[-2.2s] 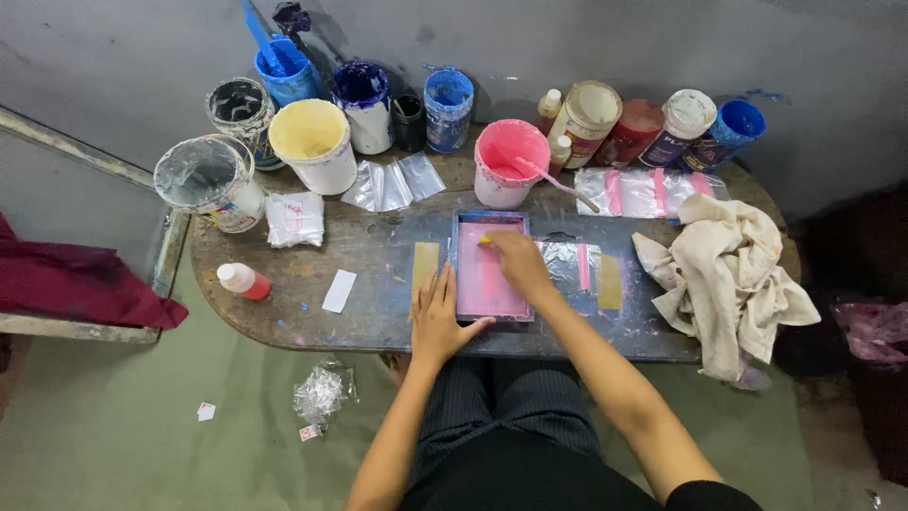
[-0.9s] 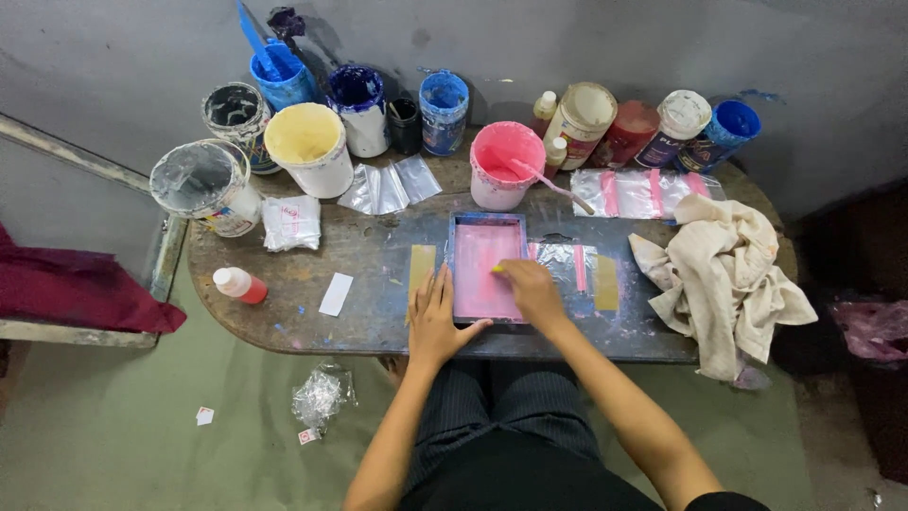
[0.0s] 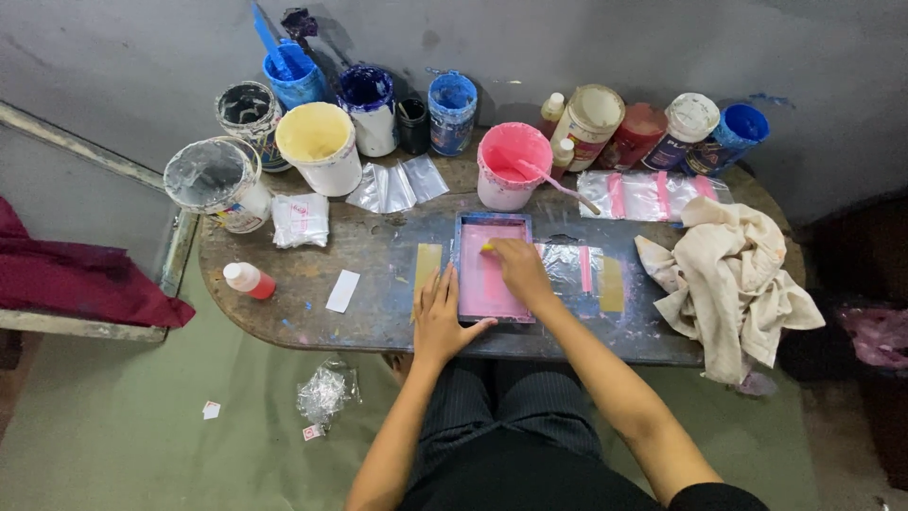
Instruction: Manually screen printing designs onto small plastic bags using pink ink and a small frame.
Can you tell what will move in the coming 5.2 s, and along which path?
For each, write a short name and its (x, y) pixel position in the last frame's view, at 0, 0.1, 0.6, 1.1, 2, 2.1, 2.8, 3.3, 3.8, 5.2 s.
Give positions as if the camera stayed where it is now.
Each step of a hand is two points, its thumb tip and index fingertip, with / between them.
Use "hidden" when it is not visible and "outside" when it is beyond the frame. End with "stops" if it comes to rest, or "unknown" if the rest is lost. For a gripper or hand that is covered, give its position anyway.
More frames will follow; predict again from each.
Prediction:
small yellow squeegee: (488, 247) (487, 262) (506, 257) (509, 272) (490, 244) (489, 258) (493, 237) (488, 292) (492, 241) (488, 250)
right hand: (496, 251)/(484, 246) (496, 264)/(484, 259) (513, 260)/(503, 257) (510, 276)/(505, 272) (493, 248)/(487, 245) (496, 260)/(487, 257) (496, 240)/(489, 238) (500, 295)/(485, 292) (497, 240)/(489, 239) (498, 253)/(484, 249)

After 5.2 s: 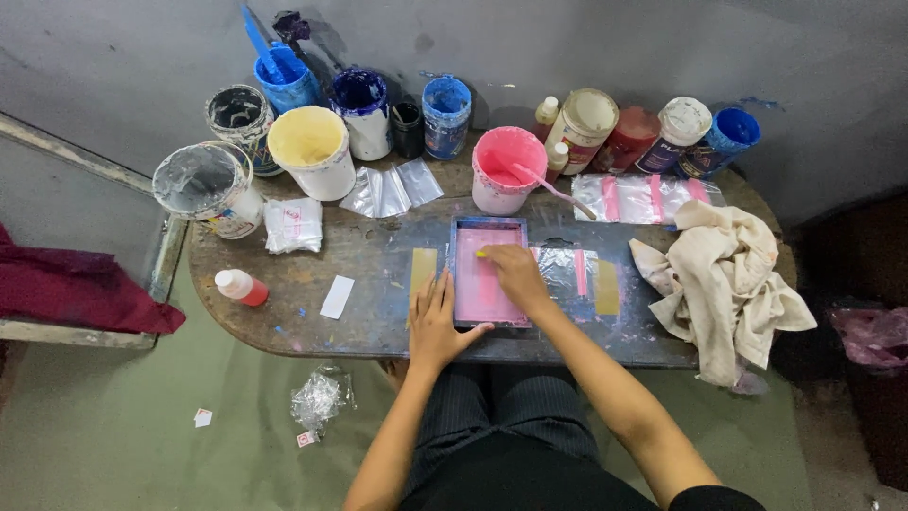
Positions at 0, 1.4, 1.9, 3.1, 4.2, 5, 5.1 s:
small yellow squeegee: (482, 254) (485, 305) (486, 249) (502, 253) (480, 244) (489, 264) (492, 240)
right hand: (492, 257)/(478, 253) (493, 308)/(484, 304) (491, 253)/(481, 249) (504, 255)/(497, 252) (482, 247)/(478, 242) (494, 268)/(487, 263) (496, 241)/(489, 236)

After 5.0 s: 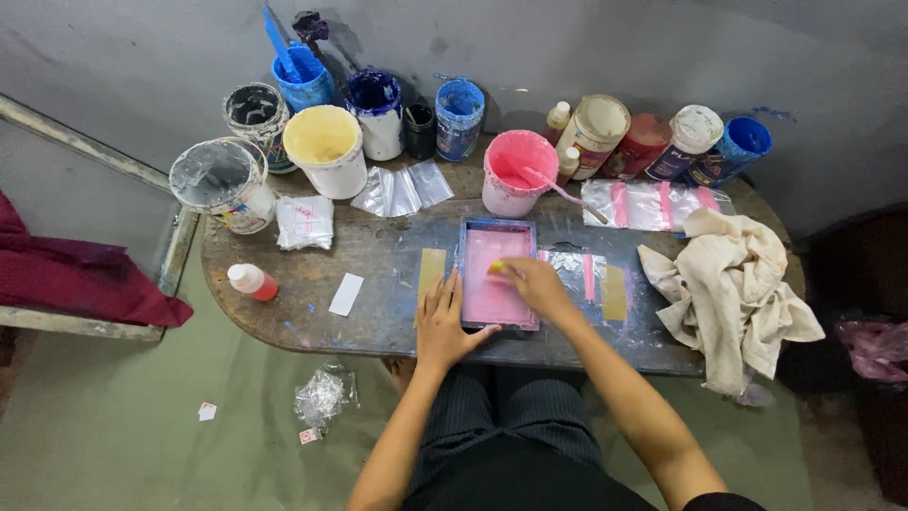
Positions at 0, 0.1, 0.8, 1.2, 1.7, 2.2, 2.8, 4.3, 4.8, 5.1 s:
small yellow squeegee: (497, 267) (500, 243) (493, 295) (493, 319) stops
left hand: (497, 331)/(460, 279) (498, 331)/(461, 279) (497, 330)/(460, 278) (493, 330)/(461, 278) (503, 350)/(470, 282) (464, 285)/(452, 285) (475, 285)/(451, 287) (467, 285)/(452, 290) stops
right hand: (502, 271)/(495, 265) (504, 243)/(498, 239) (508, 298)/(491, 295) (500, 323)/(491, 318) (499, 326)/(492, 313) (610, 283)/(611, 273) (599, 277)/(606, 268) stops

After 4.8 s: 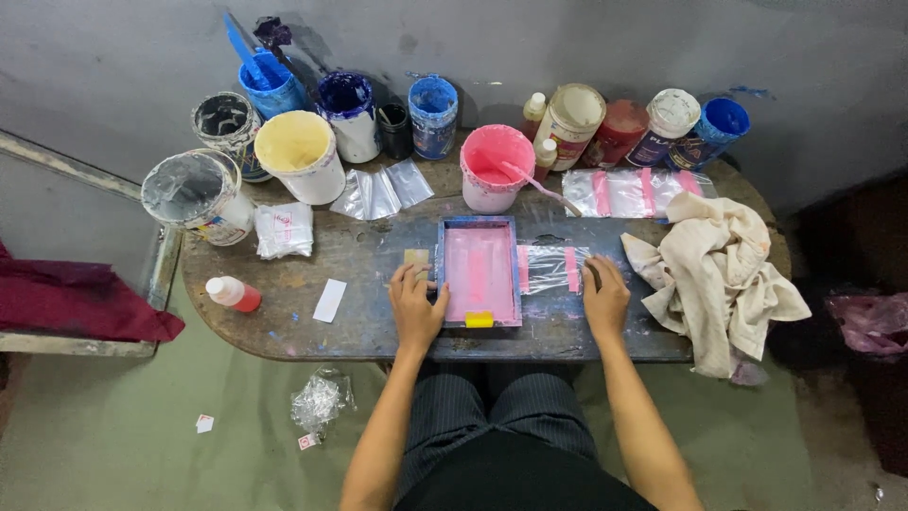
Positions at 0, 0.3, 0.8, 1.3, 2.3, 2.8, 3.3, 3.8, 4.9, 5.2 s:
small blue screen printing frame with pink ink: (478, 271) (478, 271) (478, 271) (479, 270) (477, 272) (477, 271) (472, 266) (472, 267) (360, 290) (326, 293)
small yellow squeegee: (478, 319) (478, 319) (478, 319) (478, 319) (478, 319) (478, 319) (478, 319) (478, 319) (364, 348) (333, 347)
left hand: (446, 285)/(435, 291) (445, 284)/(434, 290) (445, 284)/(434, 290) (446, 284)/(433, 290) (444, 282)/(432, 290) (443, 283)/(431, 290) (438, 281)/(427, 289) (438, 282)/(428, 290) (324, 311)/(313, 322) (294, 315)/(282, 326)
right hand: (584, 267)/(588, 259) (584, 267)/(588, 259) (583, 268)/(587, 259) (583, 268)/(587, 259) (584, 268)/(587, 258) (584, 268)/(588, 259) (586, 267)/(588, 259) (593, 265)/(590, 258) (410, 306)/(407, 296) (372, 306)/(375, 295)

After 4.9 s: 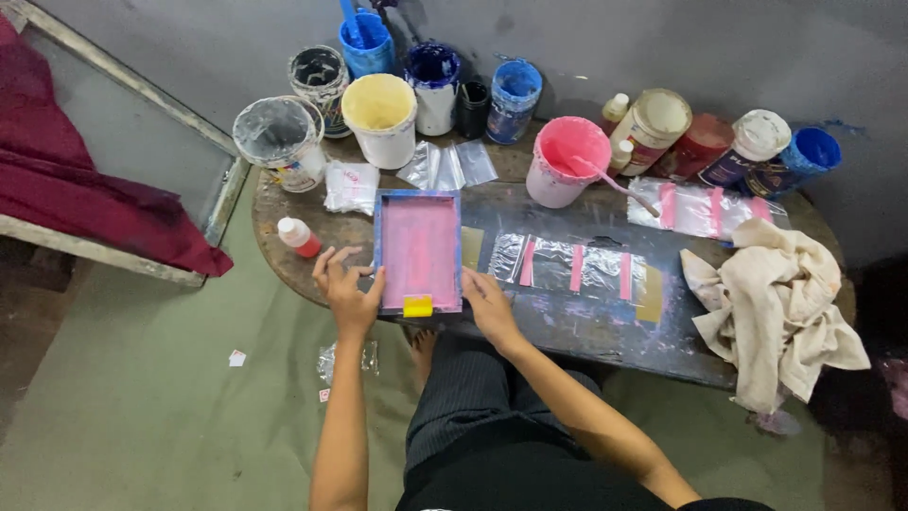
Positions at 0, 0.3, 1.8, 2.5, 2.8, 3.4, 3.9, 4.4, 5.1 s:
small blue screen printing frame with pink ink: (418, 253) (386, 250) stops
small yellow squeegee: (417, 307) (386, 301) (373, 295) stops
clear plastic bag strip with pink stripes: (567, 267) (567, 267) (567, 267) (568, 268) (573, 262) (609, 251) (664, 235) (648, 239) (689, 208)
left hand: (382, 266)/(370, 275) (352, 265)/(340, 274) (499, 257)/(486, 238) (502, 248)/(491, 249) (503, 238)/(497, 239) (539, 234)/(548, 231) (603, 215)/(607, 204) (607, 212)/(616, 199) (614, 206)/(620, 195)
right hand: (465, 276)/(461, 268) (429, 270)/(429, 262) (622, 271)/(622, 264) (639, 274)/(640, 271) (647, 271)/(646, 268) (688, 258)/(685, 253) (757, 210)/(765, 205) (689, 248)/(698, 255) (767, 207)/(768, 208)

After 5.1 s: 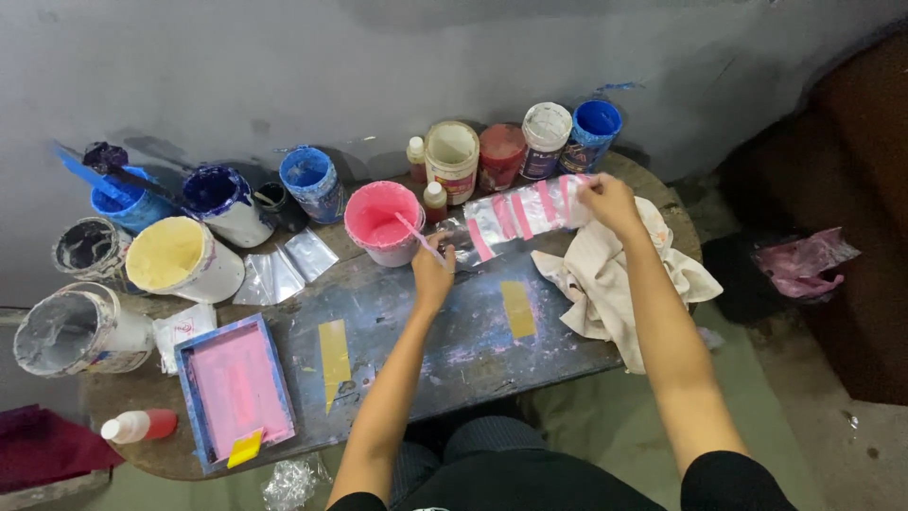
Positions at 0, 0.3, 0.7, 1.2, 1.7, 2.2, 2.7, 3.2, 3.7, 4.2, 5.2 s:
clear plastic bag strip with pink stripes: (516, 217) (523, 208) (536, 207) stops
cream cloth rag: (616, 278) (616, 278) (616, 278) (616, 278) (616, 278) (632, 289) (636, 288) (610, 322) (551, 319) (547, 316) (533, 310)
left hand: (449, 245)/(449, 234) (457, 232)/(456, 219) (473, 223)/(472, 211) (480, 222)/(480, 210) (474, 222)/(477, 217) (521, 289)/(515, 277) (561, 326)/(556, 320) (413, 326)/(411, 322) (366, 358)/(364, 354) (349, 362)/(356, 353) (343, 367)/(348, 355)
right hand: (578, 190)/(583, 187) (590, 176)/(594, 173) (609, 187)/(626, 174) (603, 174)/(607, 174) (604, 170)/(614, 170) (637, 253)/(649, 240) (583, 326)/(649, 306) (536, 348)/(546, 335) (404, 370)/(401, 370) (403, 348)/(395, 354) (360, 329)/(368, 327)

